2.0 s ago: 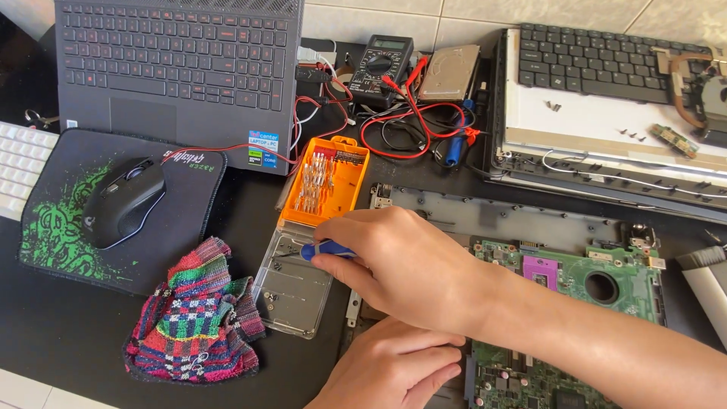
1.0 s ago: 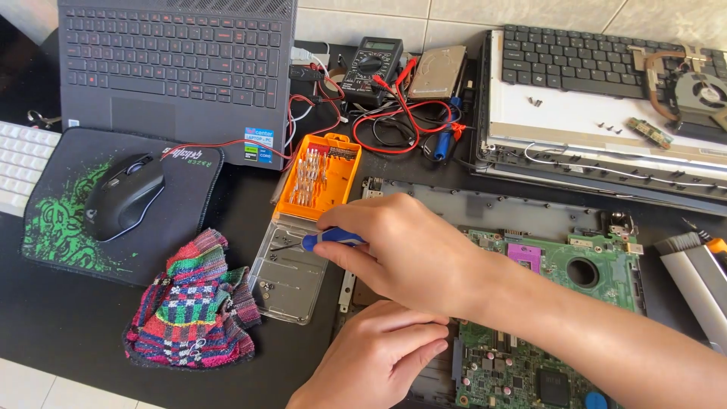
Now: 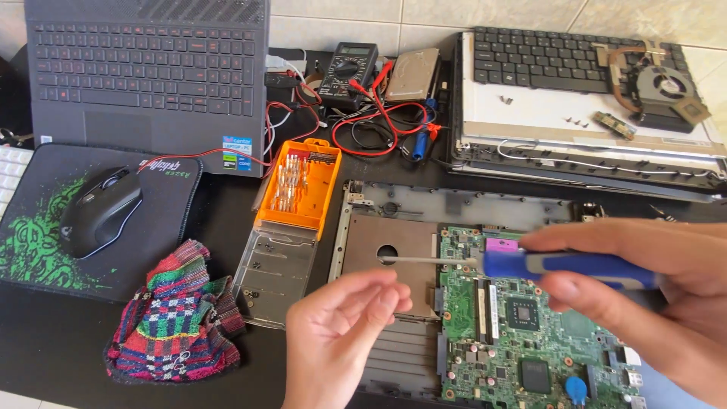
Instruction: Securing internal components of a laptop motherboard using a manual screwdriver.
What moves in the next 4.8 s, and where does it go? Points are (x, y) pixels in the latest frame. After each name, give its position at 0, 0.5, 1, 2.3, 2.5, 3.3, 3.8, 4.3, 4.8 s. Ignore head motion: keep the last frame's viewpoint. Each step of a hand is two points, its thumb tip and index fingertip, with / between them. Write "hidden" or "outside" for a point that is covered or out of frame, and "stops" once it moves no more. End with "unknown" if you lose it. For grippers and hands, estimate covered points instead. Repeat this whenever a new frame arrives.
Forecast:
blue-handled screwdriver: (517, 264) (579, 315) (619, 344) outside outside outside outside outside outside
tiny screw: (383, 259) (441, 298) (468, 316) outside outside hidden hidden hidden hidden
left hand: (396, 299)/(399, 280) (449, 312)/(450, 294) (470, 321)/(467, 313) outside outside/(602, 407) outside outside outside outside
right hand: (549, 278)/(525, 238) (620, 331)/(591, 286) (664, 366)/(635, 317) outside outside outside outside/(676, 363) outside/(678, 403) outside

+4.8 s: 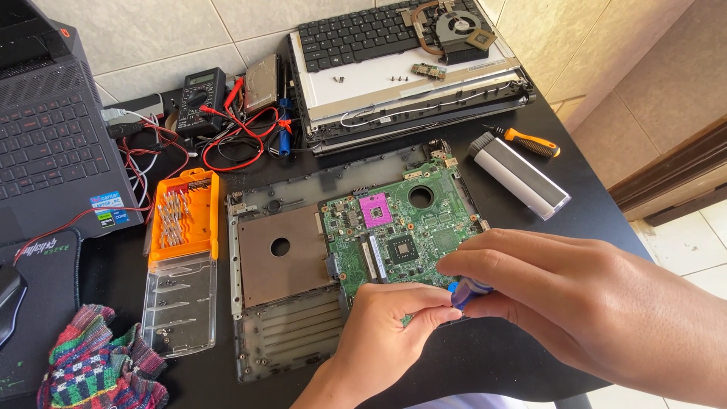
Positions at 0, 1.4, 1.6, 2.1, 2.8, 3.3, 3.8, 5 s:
blue-handled screwdriver: (465, 291) (463, 294) (461, 302) (465, 297) (457, 303) (470, 281) (454, 301) (473, 296)
left hand: (459, 310)/(456, 312) (451, 310)/(443, 331) (452, 311)/(447, 326) (439, 306)/(420, 336) (440, 312)/(423, 340) (424, 318)/(437, 329) (443, 308)/(411, 331) (438, 311)/(452, 324)
right hand: (474, 320)/(443, 268) (437, 344)/(484, 291) (461, 336)/(430, 284) (431, 328)/(487, 298) (431, 333)/(478, 298) (435, 321)/(412, 261) (428, 326)/(453, 285) (486, 336)/(414, 293)

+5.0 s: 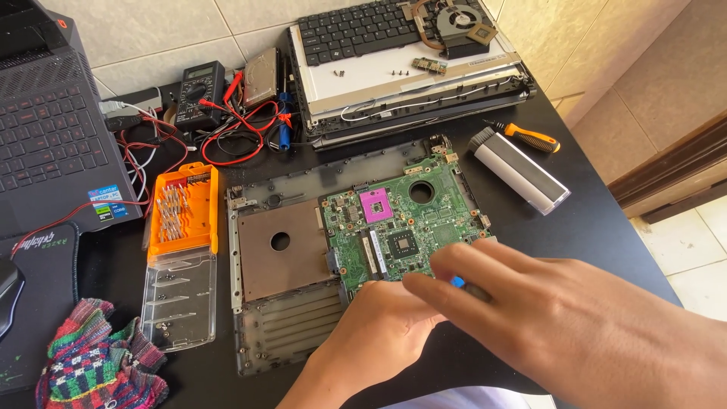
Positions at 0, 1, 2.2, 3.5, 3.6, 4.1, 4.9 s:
left hand: (437, 306)/(451, 319) (433, 307)/(474, 310) (408, 295)/(409, 285) (405, 296)/(402, 297) (405, 295)/(407, 286) stops
right hand: (486, 330)/(414, 288) (454, 332)/(438, 293) (490, 322)/(473, 328) (445, 323)/(491, 313) (434, 323)/(503, 318) (432, 336)/(488, 318) (463, 327)/(455, 320)

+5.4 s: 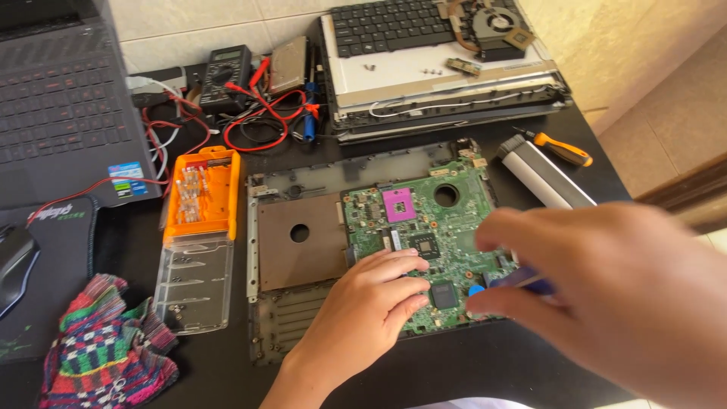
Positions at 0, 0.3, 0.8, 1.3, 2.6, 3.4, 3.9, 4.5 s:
blue-handled screwdriver: (519, 279) (343, 237) (205, 245) (203, 247) (425, 193) (510, 226) (551, 253) (576, 255)
tiny screw: hidden hidden hidden hidden (313, 208) (390, 224) (419, 248) (452, 257)
left hand: (425, 298)/(428, 294) (423, 299)/(430, 289) (417, 300)/(420, 298) (420, 303)/(418, 301) (317, 235)/(336, 225) (386, 236)/(395, 224) (420, 254)/(423, 251) (448, 266)/(446, 255)
right hand: (472, 309)/(486, 255) (338, 258)/(322, 234) (206, 253)/(203, 250) (200, 256)/(199, 252) (442, 208)/(420, 176) (521, 246)/(505, 217) (572, 272)/(549, 238) (583, 270)/(563, 225)

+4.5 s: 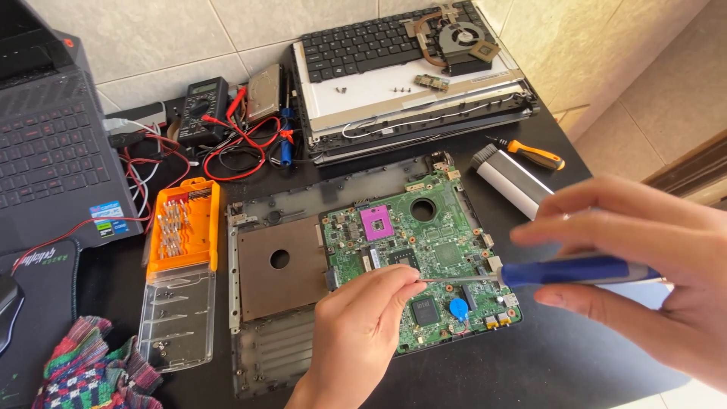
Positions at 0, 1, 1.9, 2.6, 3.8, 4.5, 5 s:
blue-handled screwdriver: (534, 274) (526, 187) (531, 184) (531, 197) (526, 204) (513, 222) (505, 222)
left hand: (418, 288)/(414, 278) (497, 253)/(487, 255) (505, 235)/(499, 250) (503, 240)/(498, 254) (504, 247)/(459, 262) (477, 246)/(470, 266) (489, 240)/(477, 266)
right hand: (542, 288)/(518, 244) (502, 208)/(512, 195) (525, 195)/(507, 130) (529, 202)/(514, 179) (505, 221)/(520, 201) (499, 239)/(476, 196) (509, 240)/(473, 201)

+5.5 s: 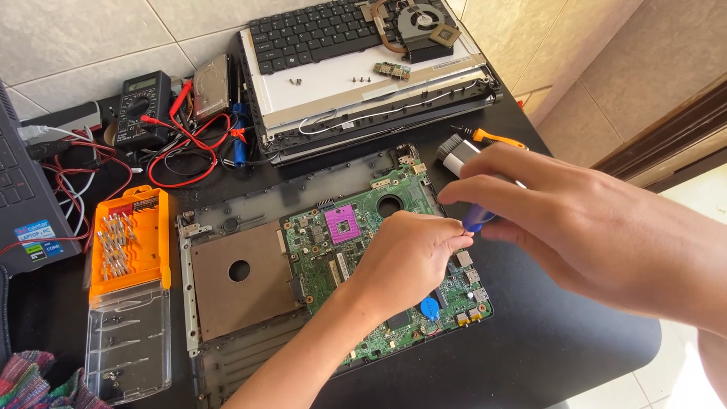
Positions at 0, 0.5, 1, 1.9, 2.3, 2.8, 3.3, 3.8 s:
blue-handled screwdriver: (477, 217) (474, 230) (476, 237) (482, 224) (472, 226) (464, 246) (489, 225) (483, 231)
left hand: (469, 238)/(458, 258) (460, 242)/(451, 267) (457, 242)/(467, 262) (459, 241)/(445, 268) (472, 245)/(478, 260) (415, 241)/(417, 236) (416, 237)/(412, 251) (410, 252)/(410, 253)
right hand: (487, 227)/(447, 206) (495, 220)/(450, 220) (482, 237)/(467, 249) (484, 235)/(461, 210) (509, 231)/(492, 234) (483, 255)/(505, 255) (470, 243)/(542, 238) (469, 246)/(535, 246)

